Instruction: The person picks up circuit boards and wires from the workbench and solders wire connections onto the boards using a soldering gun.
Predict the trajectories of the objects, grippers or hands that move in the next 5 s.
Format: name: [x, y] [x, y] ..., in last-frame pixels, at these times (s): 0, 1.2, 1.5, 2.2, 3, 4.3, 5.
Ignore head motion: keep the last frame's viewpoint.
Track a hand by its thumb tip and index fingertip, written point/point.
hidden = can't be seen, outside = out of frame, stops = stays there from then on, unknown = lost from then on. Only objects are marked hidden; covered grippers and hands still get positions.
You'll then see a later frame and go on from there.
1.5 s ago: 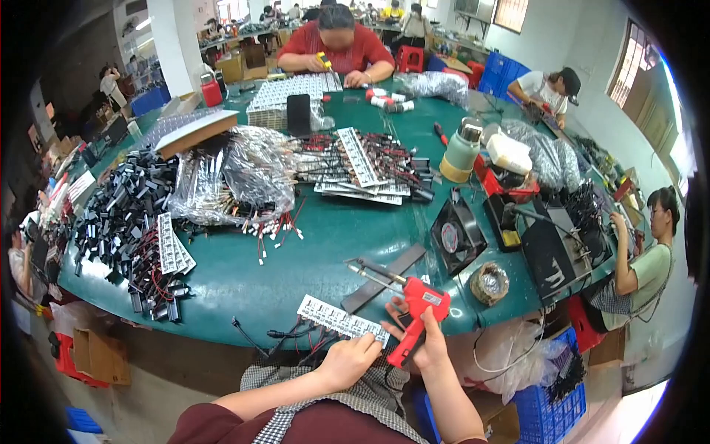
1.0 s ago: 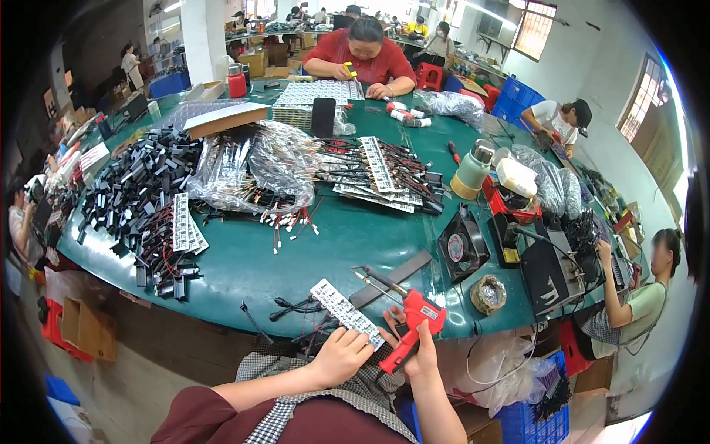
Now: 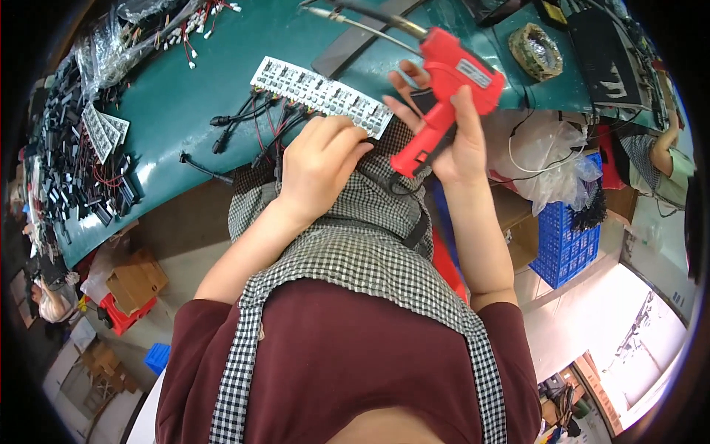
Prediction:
red soldering gun: [455, 72] [524, 187] [520, 189] [517, 196] [516, 200] [509, 209] [493, 212]
left hand: [363, 146]/[360, 134] [368, 138]/[367, 131] [366, 136]/[363, 131] [361, 157]/[353, 140] [361, 146]/[368, 130] [373, 134]/[370, 135] [375, 136]/[374, 131]
right hand: [469, 82]/[421, 59] [529, 215]/[496, 176] [524, 216]/[490, 181] [519, 223]/[486, 188] [519, 224]/[484, 194] [509, 239]/[475, 212] [476, 249]/[468, 208]

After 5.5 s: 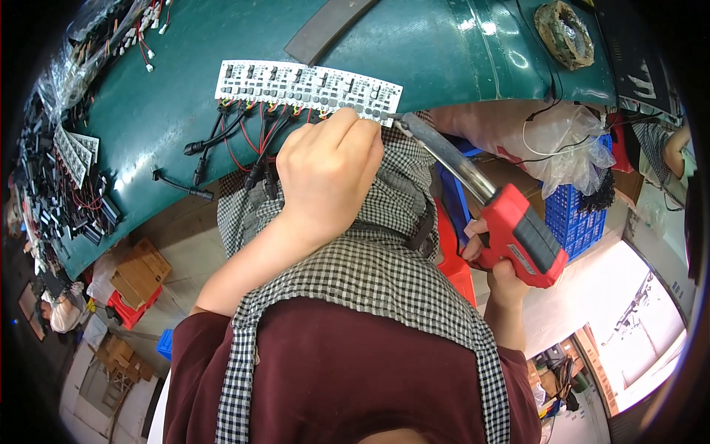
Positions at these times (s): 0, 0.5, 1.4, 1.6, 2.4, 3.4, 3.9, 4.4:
red soldering gun: [515, 228] [533, 218] [541, 188] [542, 183] [504, 107] [536, 131] [532, 132] [514, 110]
white circuit board strip with wires: [309, 89] [310, 88] [315, 86] [315, 86] [319, 94] [77, 244] [66, 158] [53, 169]
flat dark metal bar: [332, 24] [332, 24] outside outside outside stops
left hand: [372, 135]/[368, 136] [372, 135]/[366, 133] [313, 61]/[334, 10] [315, 59]/[338, 6] [262, 97]/[232, 76] [62, 291]/[53, 268] [46, 157]/[44, 134] [167, 190]/[164, 166]
right hand: [492, 270]/[481, 214] [525, 257]/[502, 196] unknown

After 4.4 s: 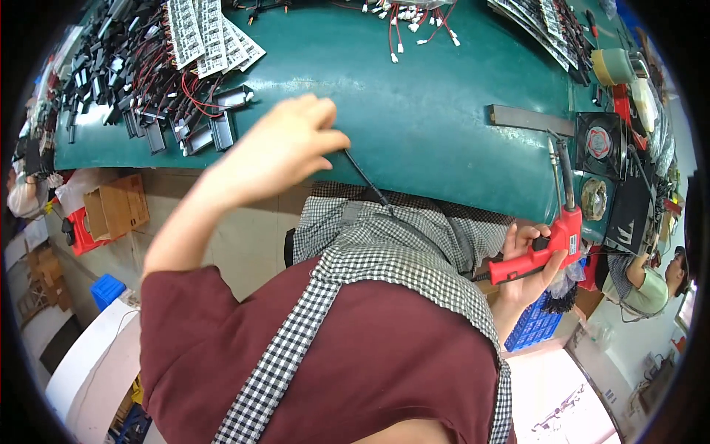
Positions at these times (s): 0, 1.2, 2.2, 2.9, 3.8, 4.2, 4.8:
red soldering gun: [564, 235] [562, 229] [551, 251] [552, 252] [564, 250] [564, 230] [561, 228]
white circuit board strip with wires: [184, 24] [184, 24] [184, 24] [184, 24] [184, 24] [184, 24] [174, 35]
white circuit board strip with wires: [551, 17] [551, 17] [551, 17] [546, 16] outside stops
short black connector cable: [364, 178] [283, 1] hidden hidden [319, 24] stops
left hand: [321, 164]/[340, 144] [342, 18]/[333, 17] outside outside outside [215, 10]/[181, 7] [203, 43]/[167, 27]
right hand: [566, 256]/[554, 223] [563, 243]/[553, 219] [549, 263]/[544, 241] [550, 265]/[544, 243] [563, 261]/[558, 238] [562, 241]/[552, 220] [561, 240]/[549, 217]

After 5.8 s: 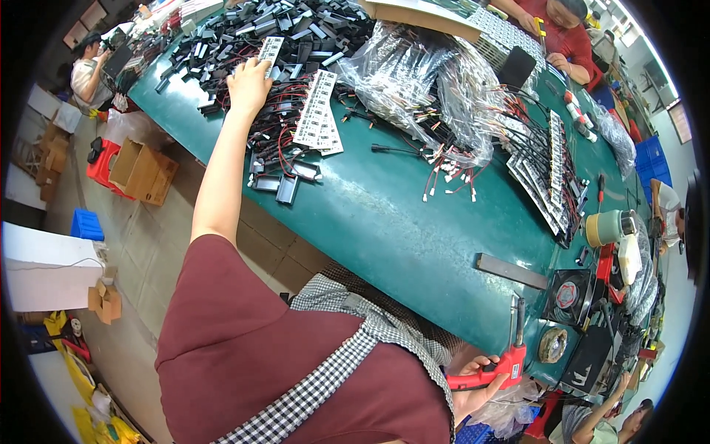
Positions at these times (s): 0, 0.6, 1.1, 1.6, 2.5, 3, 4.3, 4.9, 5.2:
red soldering gun: [511, 364] [507, 367] [508, 371] [510, 373] [505, 384] [518, 357] [452, 404] [439, 401] [437, 401]
white circuit board strip with wires: [315, 109] [316, 100] [201, 80] [129, 78] [458, 266] [455, 283] [449, 276] stops
left hand: [270, 77]/[270, 64] [320, 108]/[311, 74] [180, 64]/[237, 63] [125, 60]/[202, 23] [442, 285]/[448, 243] [460, 263]/[464, 244] [426, 319]/[436, 312] stops
right hand: [508, 373]/[499, 355] [503, 378]/[500, 356] [504, 382]/[504, 359] [506, 384]/[505, 362] [500, 397]/[499, 374] [517, 371]/[509, 345] [438, 413]/[441, 392] [417, 405]/[437, 386] [412, 405]/[435, 387]

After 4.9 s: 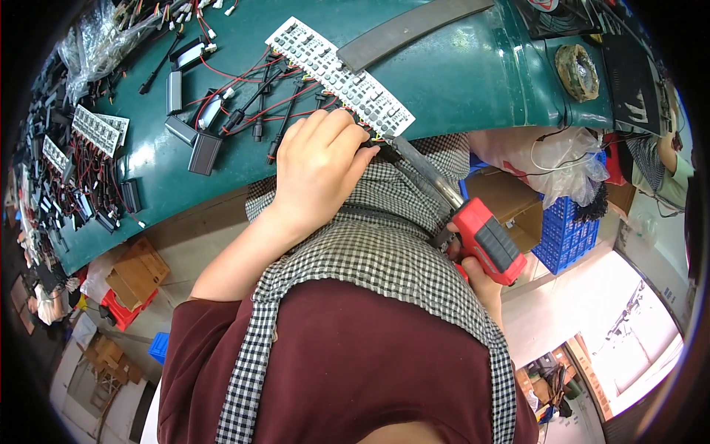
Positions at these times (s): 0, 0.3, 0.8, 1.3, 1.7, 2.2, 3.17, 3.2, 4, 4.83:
red soldering gun: [480, 233] [479, 234] [489, 237] [488, 235] [484, 230] [498, 229] [485, 234] [485, 234] [503, 232] [495, 229]
left hand: [368, 151]/[360, 138] [367, 150]/[363, 139] [367, 150]/[363, 140] [365, 149]/[360, 135] [366, 149]/[359, 136] [369, 151]/[365, 142] [365, 154]/[372, 140] [365, 154]/[372, 140] [366, 153]/[373, 139] [369, 147]/[375, 134]
right hand: [454, 260]/[466, 212] [448, 261]/[465, 214] [465, 266]/[470, 217] [463, 265]/[467, 214] [461, 259]/[466, 210] [485, 260]/[470, 219] [458, 263]/[466, 216] [457, 263]/[466, 217] [485, 262]/[474, 216] [475, 258]/[469, 216]

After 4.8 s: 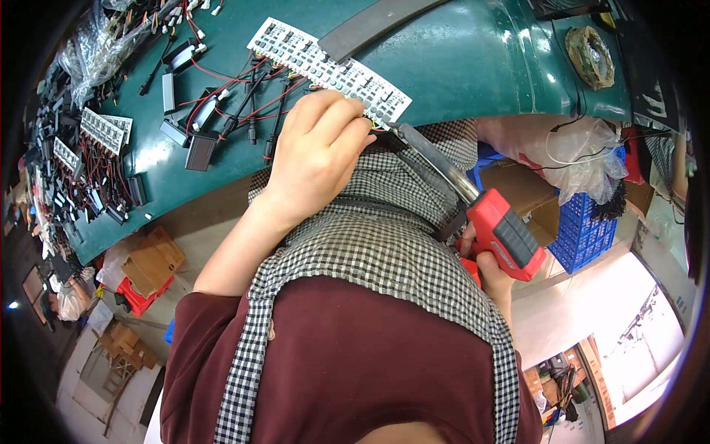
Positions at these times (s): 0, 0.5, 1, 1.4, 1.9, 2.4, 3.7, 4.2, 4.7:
red soldering gun: [499, 226] [497, 227] [509, 229] [516, 228] [520, 228] [523, 228] [520, 239] [516, 239] [514, 236]
right hand: [475, 257]/[474, 211] [466, 256]/[480, 203] [483, 261]/[483, 205] [498, 258]/[484, 210] unknown

